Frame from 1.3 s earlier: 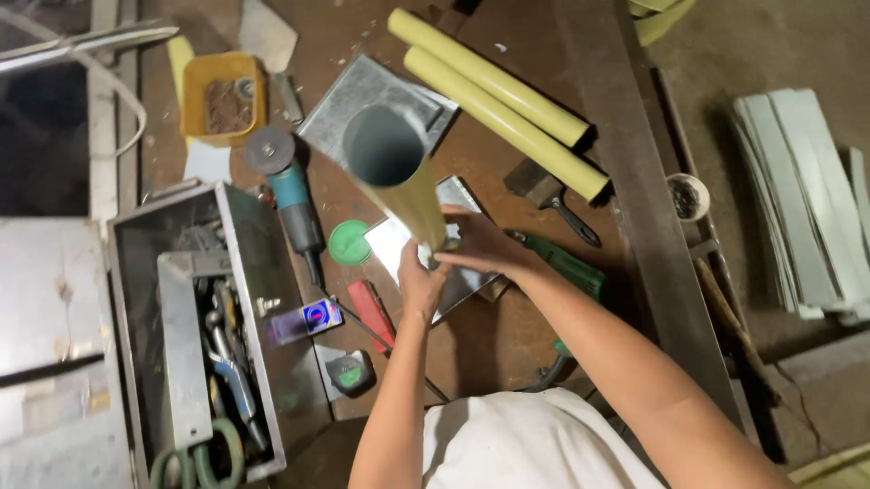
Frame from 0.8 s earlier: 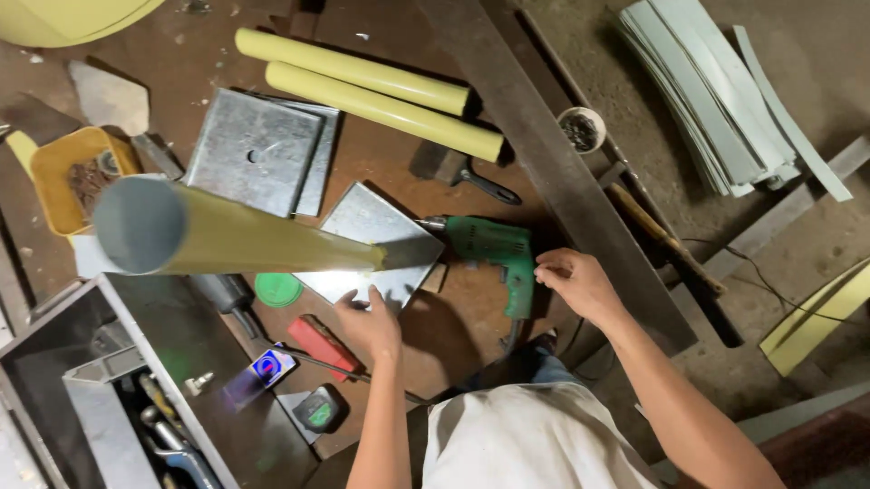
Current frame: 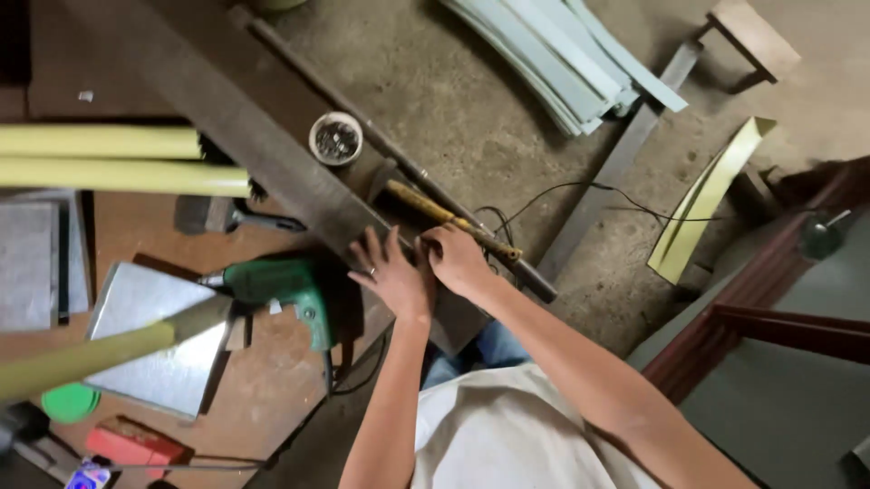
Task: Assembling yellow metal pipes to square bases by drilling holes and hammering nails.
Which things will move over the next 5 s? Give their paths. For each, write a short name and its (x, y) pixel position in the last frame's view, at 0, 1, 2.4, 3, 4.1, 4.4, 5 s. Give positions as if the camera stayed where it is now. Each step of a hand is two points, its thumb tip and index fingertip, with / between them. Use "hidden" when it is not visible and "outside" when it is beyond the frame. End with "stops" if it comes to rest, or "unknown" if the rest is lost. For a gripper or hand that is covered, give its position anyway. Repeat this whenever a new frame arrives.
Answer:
yellow metal cone: hidden hidden outside outside (126, 21) (187, 101) (263, 193)
left hand: (417, 238)/(391, 225) (450, 253)/(393, 252) (192, 47)/(161, 65) outside (173, 116)/(184, 113) (235, 176)/(239, 178) (330, 259)/(305, 246)
right hand: (432, 245)/(425, 236) (456, 258)/(442, 241) outside outside outside outside (116, 2)/outside

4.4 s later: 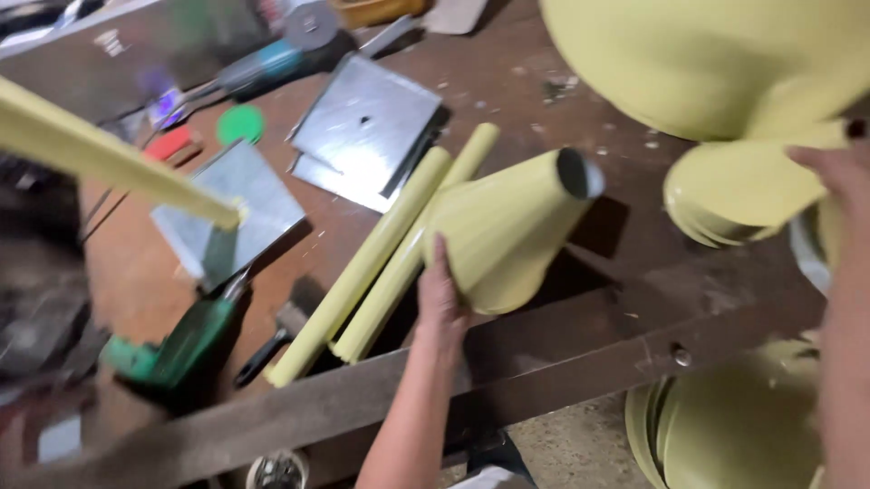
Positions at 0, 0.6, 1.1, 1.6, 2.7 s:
yellow metal cone: (506, 231) (356, 294) (332, 379) (384, 391) outside
stack of yellow metal cones: (750, 183) (505, 264) (529, 302) (569, 329) (569, 329)
left hand: (437, 237)/(453, 230) (301, 320)/(343, 287) (312, 388)/(347, 351) (367, 408)/(404, 382) outside
right hand: (767, 128)/(800, 122) (646, 187)/(706, 153) (595, 260)/(619, 250) (554, 350)/(565, 306) outside/(296, 477)

